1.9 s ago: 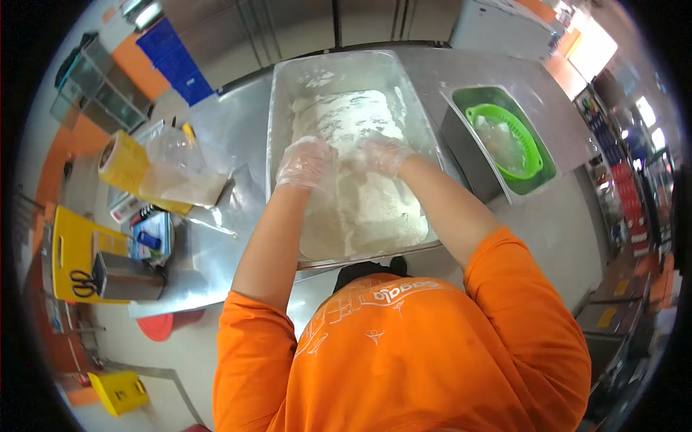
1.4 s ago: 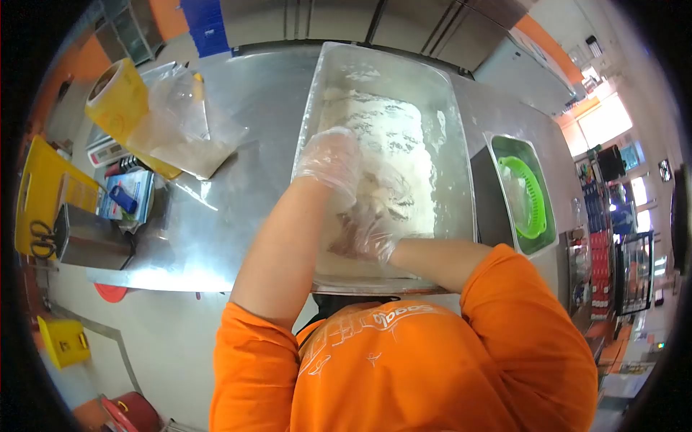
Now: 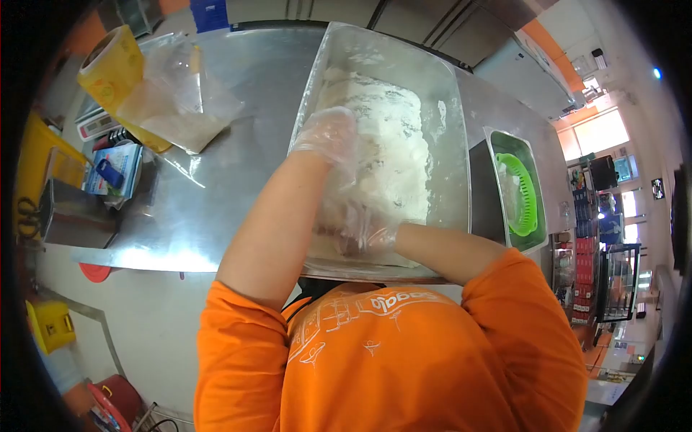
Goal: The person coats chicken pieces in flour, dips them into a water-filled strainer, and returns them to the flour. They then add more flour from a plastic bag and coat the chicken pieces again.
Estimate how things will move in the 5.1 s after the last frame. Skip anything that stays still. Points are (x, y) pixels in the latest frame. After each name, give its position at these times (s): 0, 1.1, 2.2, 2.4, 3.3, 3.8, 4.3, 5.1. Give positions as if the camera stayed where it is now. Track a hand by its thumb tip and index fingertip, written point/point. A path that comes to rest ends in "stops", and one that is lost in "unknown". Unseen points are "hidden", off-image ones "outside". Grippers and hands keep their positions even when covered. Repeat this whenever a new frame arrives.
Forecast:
left hand: (345, 143)/(344, 137) (346, 173)/(339, 168) (357, 186)/(336, 168) (356, 194)/(344, 183) (373, 162)/(367, 147) (542, 190)/(538, 181) (545, 214)/(547, 207) (458, 155)/(438, 157)
right hand: (349, 207)/(332, 201) (396, 185)/(394, 181) (406, 178)/(403, 167) (407, 171)/(402, 162) (382, 158)/(379, 155) (557, 206)/(557, 197) (549, 206)/(546, 205) (536, 169)/(534, 166)

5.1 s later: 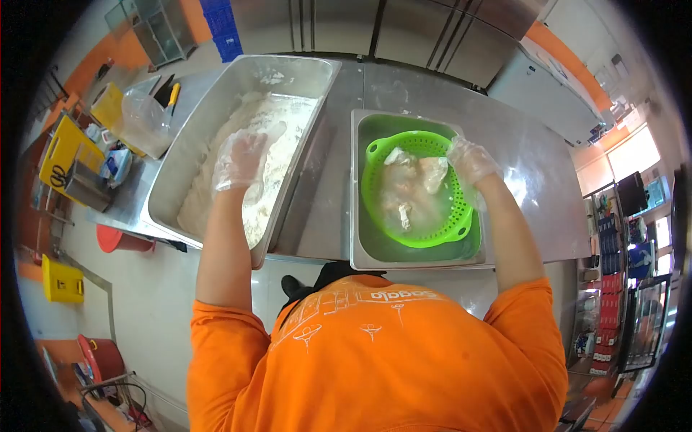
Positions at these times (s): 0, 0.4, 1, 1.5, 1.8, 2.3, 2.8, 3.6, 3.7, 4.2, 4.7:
green plastic strainer: (417, 189) (417, 200) (417, 194) (403, 197) (403, 196) (402, 180) (424, 147) (426, 152) (427, 152) (441, 161) (455, 160)
bunch of raw chicken pieces: (411, 187) (411, 203) (403, 197) (389, 197) (380, 193) (381, 177) (412, 154) (415, 162) (420, 161) (437, 171) (453, 172)
left hand: (263, 137)/(251, 144) (269, 139)/(257, 143) (280, 143)/(265, 151) (387, 151)/(366, 147) (384, 156)/(378, 149) (381, 153)/(367, 154) (389, 113)/(380, 120) (378, 114)/(371, 116) (378, 129)/(373, 125) (398, 131)/(387, 133) (399, 131)/(391, 132)
right hand: (456, 154)/(457, 152) (441, 168)/(444, 158) (442, 159)/(448, 149) (442, 166)/(448, 159) (478, 167)/(476, 162) (470, 193)/(471, 189) (496, 145)/(491, 143) (482, 149)/(476, 144) (490, 148)/(481, 142) (505, 166)/(498, 163) (518, 150)/(505, 150)

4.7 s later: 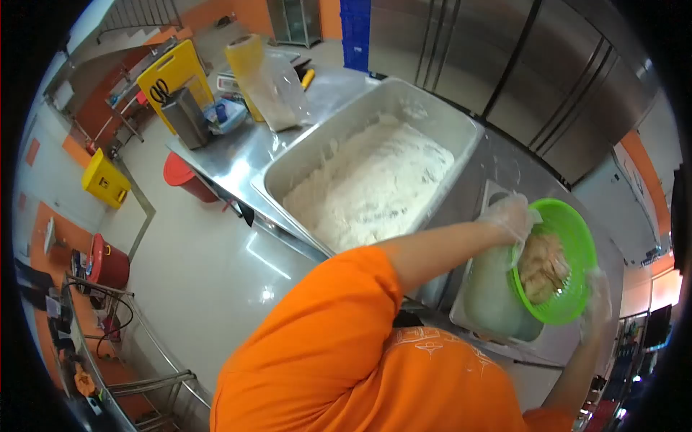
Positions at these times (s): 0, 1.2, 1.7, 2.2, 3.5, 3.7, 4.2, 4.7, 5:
green plastic strainer: (555, 260) (378, 130) (545, 224) (516, 263) stops
clear plastic bag of flour: (275, 93) (275, 93) (275, 93) (275, 93) (276, 43) (294, 25) (394, 152) (375, 122) (385, 143)
bunch of raw chicken pieces: (543, 267) (349, 189) (340, 212) stops
left hand: (532, 225)/(522, 221) (319, 125)/(321, 120) (321, 103)/(327, 92) (350, 135)/(352, 109) (277, 19)/(282, 16) outside (323, 105)/(333, 97) (306, 111)/(311, 111) (314, 123)/(325, 121)
right hand: (599, 269)/(589, 265) (399, 168)/(403, 167) (570, 267)/(578, 270) (426, 180)/(422, 169) (361, 187)/(359, 181) (358, 154)/(374, 148) (426, 192)/(451, 187) (413, 146)/(427, 127) (447, 171)/(452, 153)

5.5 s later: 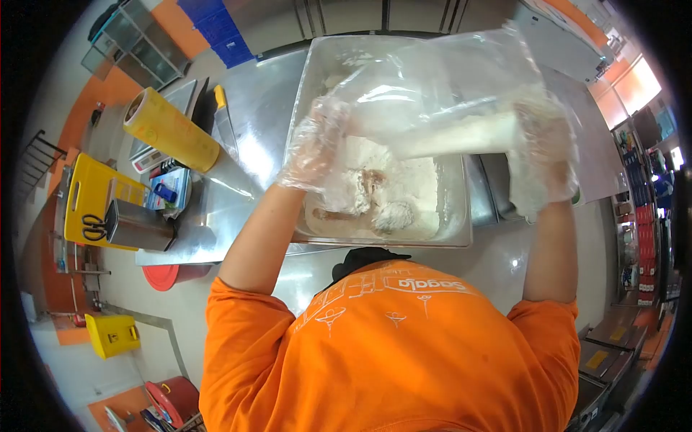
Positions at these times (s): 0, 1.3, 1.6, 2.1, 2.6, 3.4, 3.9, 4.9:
clear plastic bag of flour: (432, 99) (420, 135) (411, 118) (216, 93) (195, 150) stops
bunch of raw chicken pieces: (373, 197) (373, 197) (373, 197) (373, 197) (373, 197) (370, 181) (357, 176) (383, 160)
left hand: (339, 108)/(345, 110) (347, 83)/(347, 69) (400, 29)/(418, 23) (178, 38)/(181, 38) (205, 113)/(197, 90) (307, 194)/(302, 169) stops
right hand: (518, 115)/(528, 94) (495, 189)/(502, 183) (432, 215)/(443, 189) (423, 205)/(426, 180) (415, 178)/(419, 170) (376, 231)/(383, 223) (351, 178)/(342, 178) (353, 208)/(356, 202)

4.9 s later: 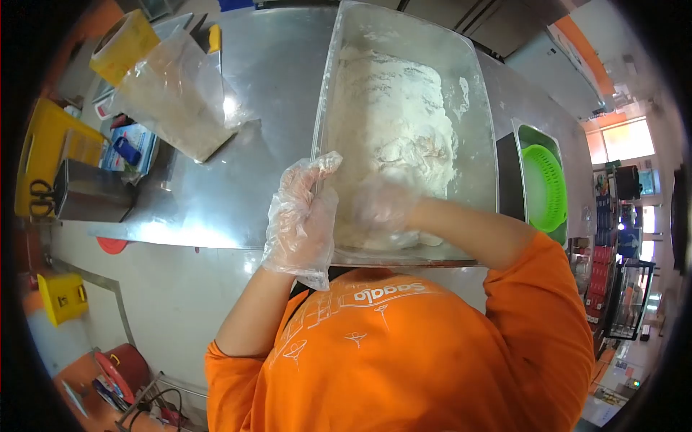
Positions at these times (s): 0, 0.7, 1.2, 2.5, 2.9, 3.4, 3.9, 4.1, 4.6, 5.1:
bunch of raw chicken pieces: (411, 167) (408, 205) (422, 205) (409, 193) (391, 192) (389, 183) (381, 187) (392, 166) (387, 166) (404, 179)
left hand: (328, 194)/(333, 166) (324, 195)/(330, 170) (369, 185)/(362, 157) (324, 168)/(308, 138) (323, 169)/(310, 139) (329, 168)/(315, 140) (331, 169)/(312, 136) (330, 168)/(312, 137) (329, 167)/(313, 137) (371, 196)/(358, 173)
right hand: (362, 211)/(363, 203) (411, 150)/(406, 134) (408, 126)/(420, 90) (399, 166)/(395, 166) (376, 150)/(371, 145) (385, 234)/(390, 220) (387, 195)/(390, 185) (341, 214)/(341, 209) (362, 209)/(361, 193) (380, 148)/(394, 123)

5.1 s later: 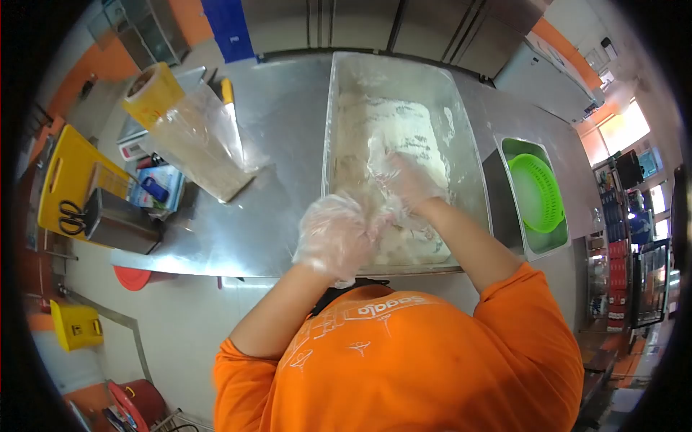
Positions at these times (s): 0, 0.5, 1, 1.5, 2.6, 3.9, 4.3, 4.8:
bunch of raw chicken pieces: (398, 200) (402, 196) (404, 192) (403, 201) (397, 205) (424, 209) (407, 235) (411, 206)
left hand: (372, 215)/(360, 199) (422, 233)/(411, 236) (361, 191)/(346, 206) (358, 190)/(343, 209) (352, 196)/(344, 204) (390, 237)/(380, 226) (355, 186)/(353, 160) (350, 186)/(352, 163)
right hand: (377, 178)/(387, 156) (377, 179)/(374, 159) (344, 262)/(343, 255) (423, 214)/(417, 212) (404, 216)/(402, 205) (415, 189)/(415, 181) (343, 202)/(335, 189) (358, 255)/(351, 245)

